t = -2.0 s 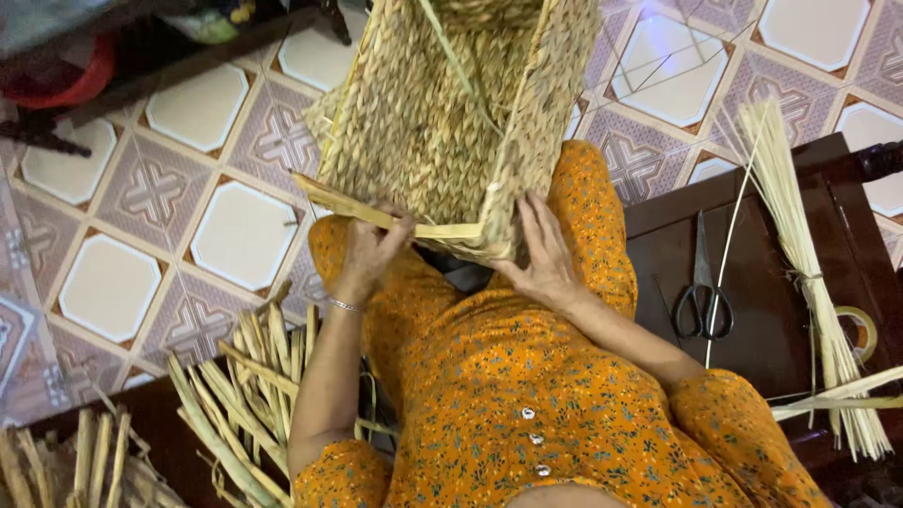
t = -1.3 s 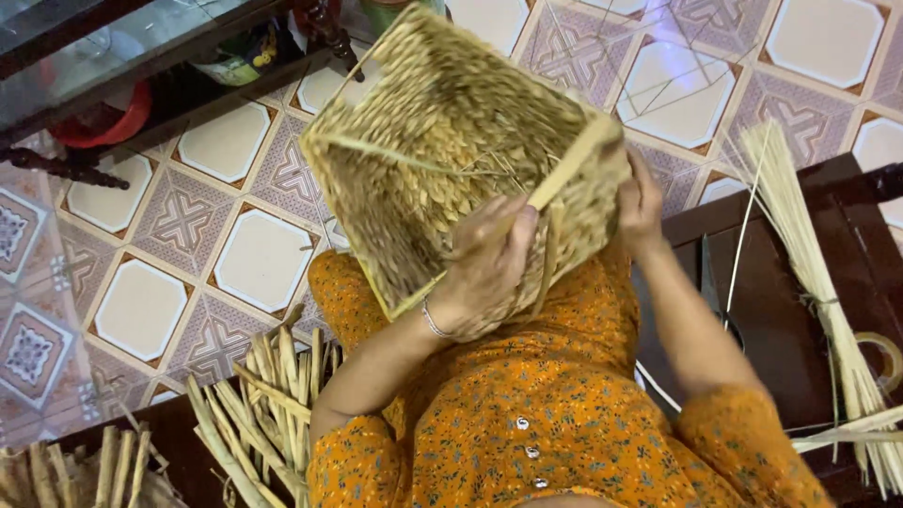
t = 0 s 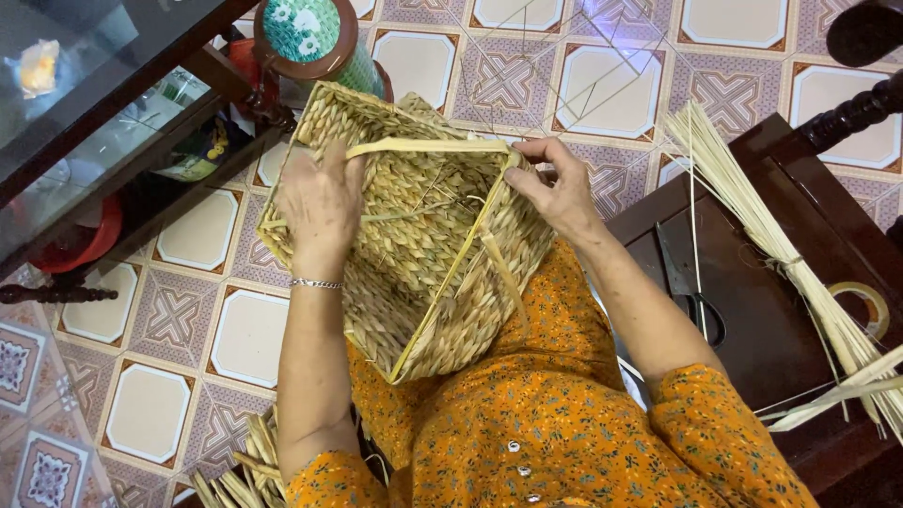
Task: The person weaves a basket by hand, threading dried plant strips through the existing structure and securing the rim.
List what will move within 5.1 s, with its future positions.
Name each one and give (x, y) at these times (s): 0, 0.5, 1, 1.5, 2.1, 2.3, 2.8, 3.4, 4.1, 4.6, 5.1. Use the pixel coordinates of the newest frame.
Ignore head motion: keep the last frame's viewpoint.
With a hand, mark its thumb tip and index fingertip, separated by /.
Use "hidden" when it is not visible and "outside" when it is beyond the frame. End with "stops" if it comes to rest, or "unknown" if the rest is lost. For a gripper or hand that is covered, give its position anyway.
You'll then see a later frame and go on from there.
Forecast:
wide pale dried plant strip: (395, 145) (425, 131) (430, 126) (446, 118) (457, 124) (518, 176) (573, 210) (543, 203) (599, 196) (422, 123) (431, 127)
left hand: (366, 159)/(344, 151) (475, 154)/(476, 149) (486, 170)/(477, 153) (500, 173)/(489, 151) (508, 180)/(490, 149) (509, 181)/(477, 130) (513, 188)/(503, 157) (511, 187)/(504, 183) (513, 186)/(513, 163) (461, 138)/(464, 130) (414, 124)/(408, 80)
right hand: (511, 174)/(517, 152) (517, 173)/(521, 154) (517, 175)/(530, 143) (517, 172)/(527, 160) (519, 176)/(532, 176) (572, 201)/(585, 205) (653, 248)/(653, 247) (558, 215)/(553, 203) (591, 174)/(588, 207) (517, 183)/(513, 156) (522, 181)/(523, 159)

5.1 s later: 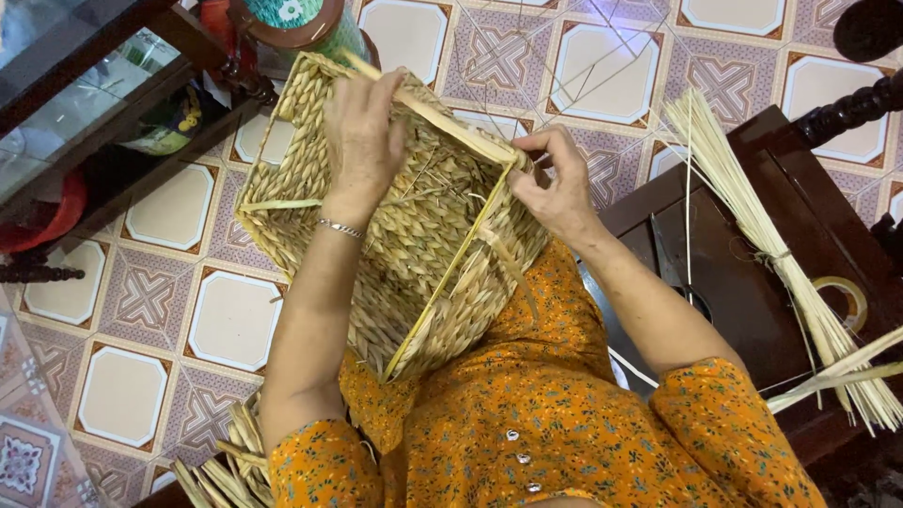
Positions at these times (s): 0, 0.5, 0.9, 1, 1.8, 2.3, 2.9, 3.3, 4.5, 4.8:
woven rectangular basket: (394, 212) (392, 208) (394, 209) (394, 208) (396, 206) (396, 207) (394, 201) (385, 204) (384, 194) (384, 195)
wide pale dried plant strip: (426, 113) (456, 135) (455, 137) (455, 140) (484, 127) (541, 231) (539, 236) (486, 170) (475, 160) (480, 156)
left hand: (408, 109)/(403, 62) (471, 151)/(482, 148) (465, 148)/(463, 133) (482, 163)/(480, 149) (510, 185)/(490, 137) (508, 187)/(497, 154) (500, 185)/(503, 168) (482, 181)/(482, 170) (483, 174)/(486, 161) (497, 181)/(494, 154)
right hand: (520, 171)/(522, 149) (514, 184)/(523, 148) (513, 184)/(522, 147) (513, 184)/(521, 148) (519, 185)/(537, 186) (589, 286)/(608, 278) (540, 234)/(541, 239) (531, 181)/(530, 183) (509, 183)/(532, 134) (507, 187)/(521, 175)

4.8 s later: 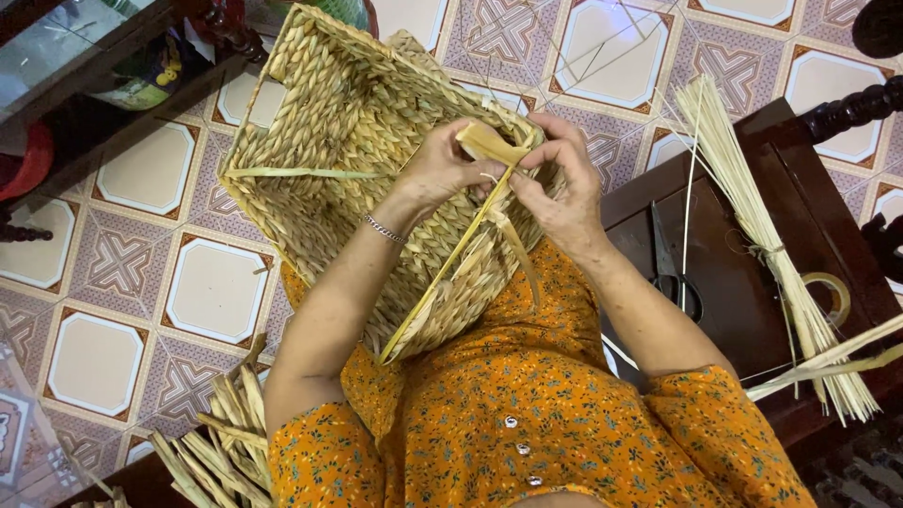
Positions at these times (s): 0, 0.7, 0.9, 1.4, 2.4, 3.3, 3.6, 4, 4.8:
wide pale dried plant strip: (485, 143) (489, 143) (520, 213) (527, 230) (455, 170) (459, 154) (473, 167) (479, 163) (489, 165)
left hand: (502, 169)/(500, 141) (501, 191)/(495, 131) (504, 190)/(501, 130) (497, 189)/(492, 196) (477, 171)/(480, 174) (425, 154)/(427, 151) (468, 179)/(476, 164) (487, 182)/(483, 160) (486, 174)/(492, 147)
right hand: (513, 177)/(528, 165) (524, 207)/(535, 206) (553, 267)/(564, 265) (570, 261)/(555, 244) (531, 163)/(540, 148) (506, 194)/(538, 105) (511, 197)/(540, 106) (508, 190)/(542, 134) (508, 198)/(520, 197)

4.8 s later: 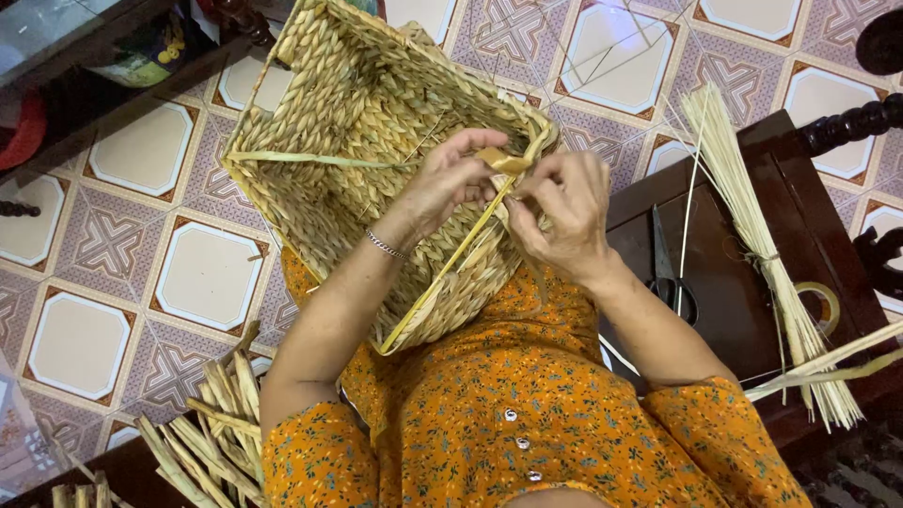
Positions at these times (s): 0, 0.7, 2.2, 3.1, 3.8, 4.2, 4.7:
wide pale dried plant strip: (499, 162) (526, 232) (465, 179) (472, 157) (476, 175) (482, 171) (483, 174)
left hand: (496, 171)/(502, 144) (498, 200)/(503, 194) (492, 177)/(485, 179) (450, 152)/(444, 130) (467, 179)/(474, 157) (488, 183)/(486, 162) (487, 185)/(494, 153)
right hand: (516, 196)/(529, 195) (560, 272)/(569, 272) (529, 169)/(526, 144) (512, 218)/(529, 211) (519, 192)/(525, 196) (513, 190)/(529, 184) (516, 201)/(518, 185)

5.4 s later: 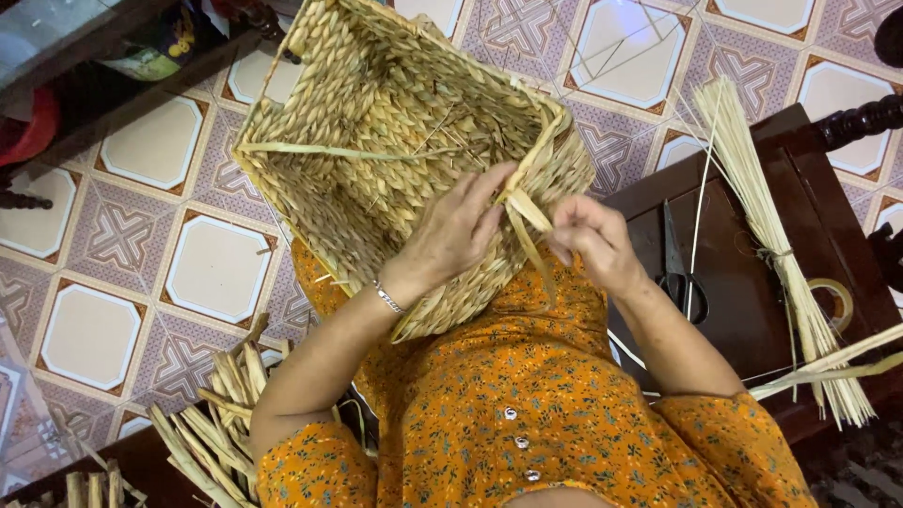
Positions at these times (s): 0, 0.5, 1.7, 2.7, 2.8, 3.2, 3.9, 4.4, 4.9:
wide pale dried plant strip: (531, 212) (534, 226) (487, 195) (496, 183) (494, 187) (495, 196) (478, 196) (488, 217) (479, 213)
narrow tan dried plant strip: (532, 251) (532, 251) (531, 248) hidden hidden hidden (553, 279) stops
left hand: (500, 210)/(513, 168) (493, 205)/(502, 165) (472, 200)/(476, 196) (480, 214)/(488, 181) (486, 216)/(489, 205) (508, 238)/(514, 222) (471, 204)/(469, 202) (516, 239)/(489, 206) (469, 209)/(471, 217)
right hand: (563, 229)/(560, 233) (558, 210)/(548, 229) (512, 222)/(523, 204) (513, 194)/(502, 164) (513, 194)/(502, 171) (501, 197)/(494, 170) (482, 205)/(499, 190) (495, 181)/(496, 184) (490, 188)/(494, 190)

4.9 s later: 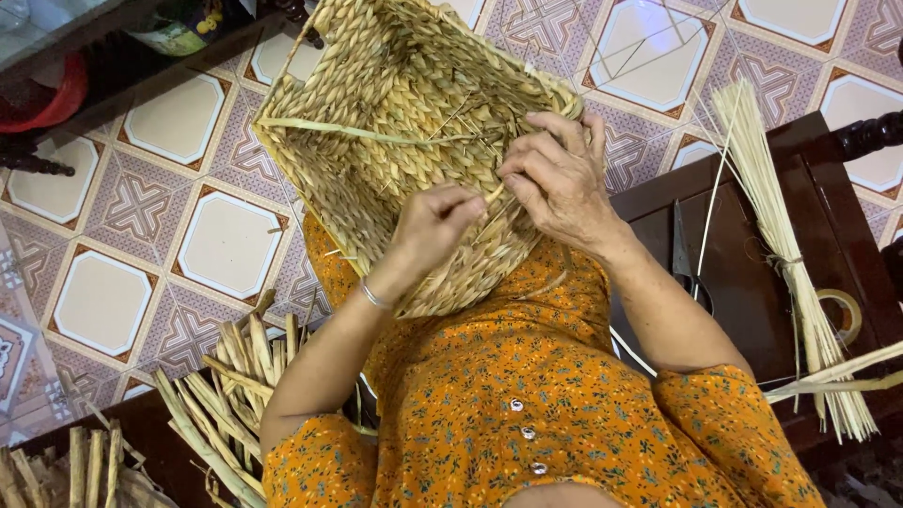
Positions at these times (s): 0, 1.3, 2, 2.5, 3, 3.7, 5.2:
narrow tan dried plant strip: (564, 272) (564, 272) (564, 272) (544, 201) (500, 230) (503, 289) (515, 222)
left hand: (481, 196)/(482, 205) (489, 208)/(479, 203) (487, 199)/(484, 210) (492, 202)/(483, 226) (490, 198)/(488, 219) (507, 223)/(493, 206) (493, 216)/(495, 226)
right hand: (504, 175)/(507, 177) (505, 175)/(503, 169) (567, 163)/(556, 152) (543, 215)/(547, 214) (492, 237)/(496, 231) (483, 254)/(489, 246) (511, 250)/(517, 249)

